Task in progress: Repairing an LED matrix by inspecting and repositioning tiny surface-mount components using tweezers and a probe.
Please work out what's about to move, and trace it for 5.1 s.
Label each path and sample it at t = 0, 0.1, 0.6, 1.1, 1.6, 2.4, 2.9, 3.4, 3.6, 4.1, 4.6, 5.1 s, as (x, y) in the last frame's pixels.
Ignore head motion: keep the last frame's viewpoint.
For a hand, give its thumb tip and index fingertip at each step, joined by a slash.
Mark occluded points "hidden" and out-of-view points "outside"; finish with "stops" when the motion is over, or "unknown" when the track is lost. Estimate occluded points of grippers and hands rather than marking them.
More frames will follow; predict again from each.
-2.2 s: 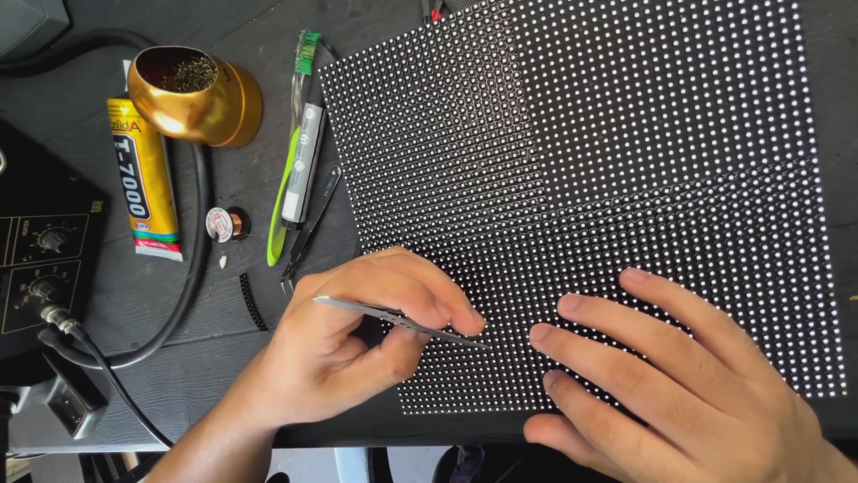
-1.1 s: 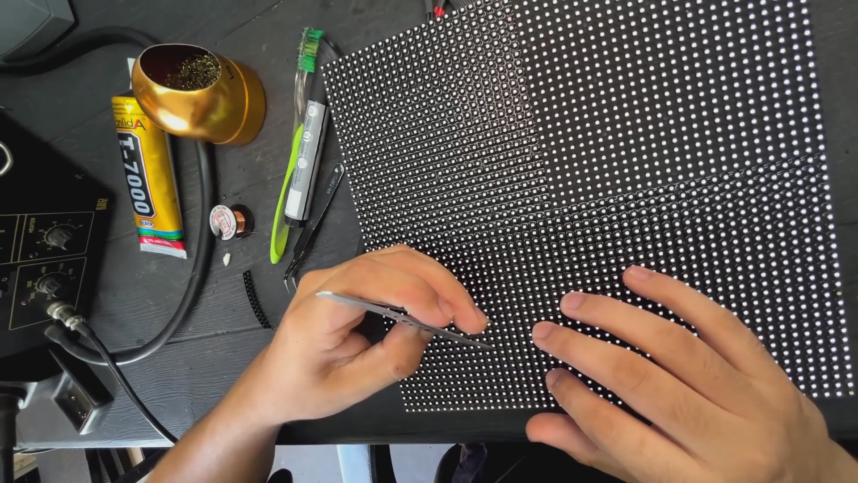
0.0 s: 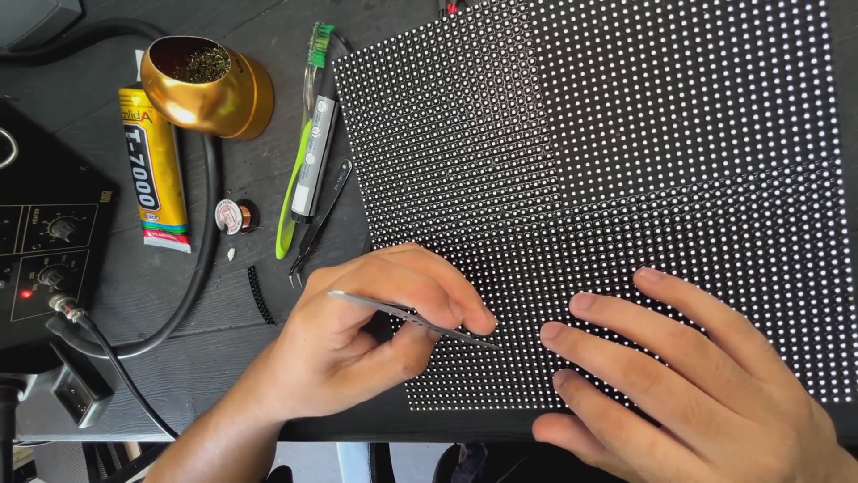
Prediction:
silver metal scalpel: (412, 317) (413, 319) (410, 317) (409, 322) (408, 320) (403, 326) (403, 327) (403, 329) stops
left hand: (440, 311)/(448, 321) (441, 313)/(449, 323) (435, 309)/(445, 320) (438, 313)/(445, 325) (434, 315)/(443, 326) (432, 318)/(435, 331) (429, 318)/(434, 332) (432, 321)/(432, 335) (429, 324)/(431, 337) stops
right hand: (525, 426)/(562, 381) (526, 427)/(561, 380) (522, 425)/(560, 383) (522, 428)/(560, 383) (519, 428)/(556, 386) (518, 432)/(552, 386) (517, 432)/(553, 389) stops

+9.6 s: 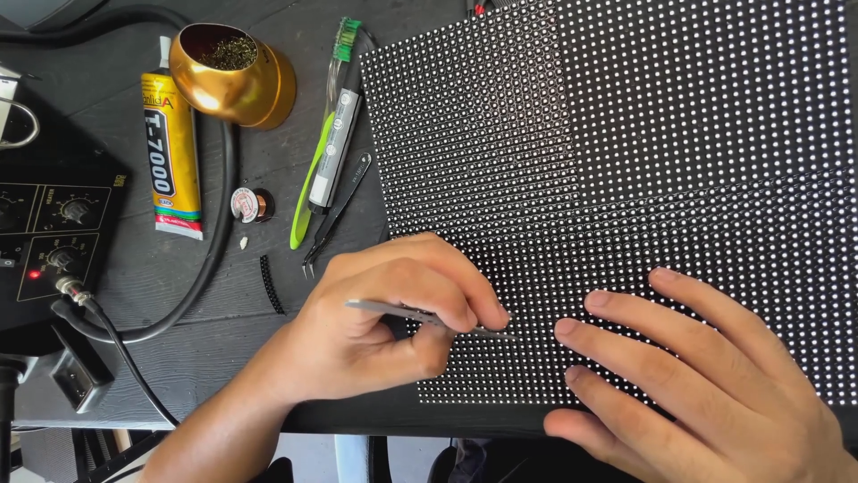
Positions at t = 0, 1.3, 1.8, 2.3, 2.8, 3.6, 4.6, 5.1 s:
silver metal scalpel: (429, 317) (439, 312) (440, 315) (440, 314) (443, 320) stops
left hand: (457, 310)/(463, 323) (461, 307)/(473, 315) (467, 309)/(475, 323) (466, 308)/(473, 319) (468, 309)/(476, 324) (469, 311)/(477, 325) stops

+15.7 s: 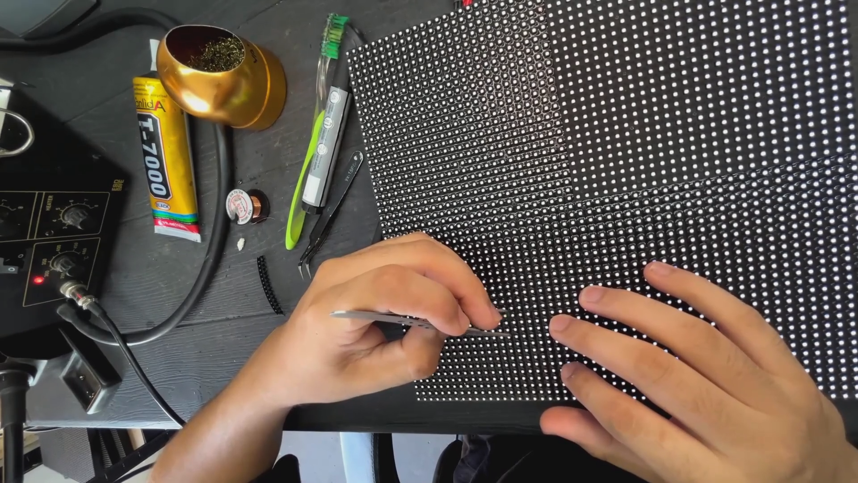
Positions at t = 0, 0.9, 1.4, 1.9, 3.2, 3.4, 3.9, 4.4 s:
left hand: (450, 308)/(456, 326) (447, 308)/(455, 327) (449, 310)/(457, 327) (456, 308)/(466, 328) (457, 311)/(479, 334) (458, 309)/(478, 332) (458, 317)/(477, 337) (448, 322)/(467, 341)

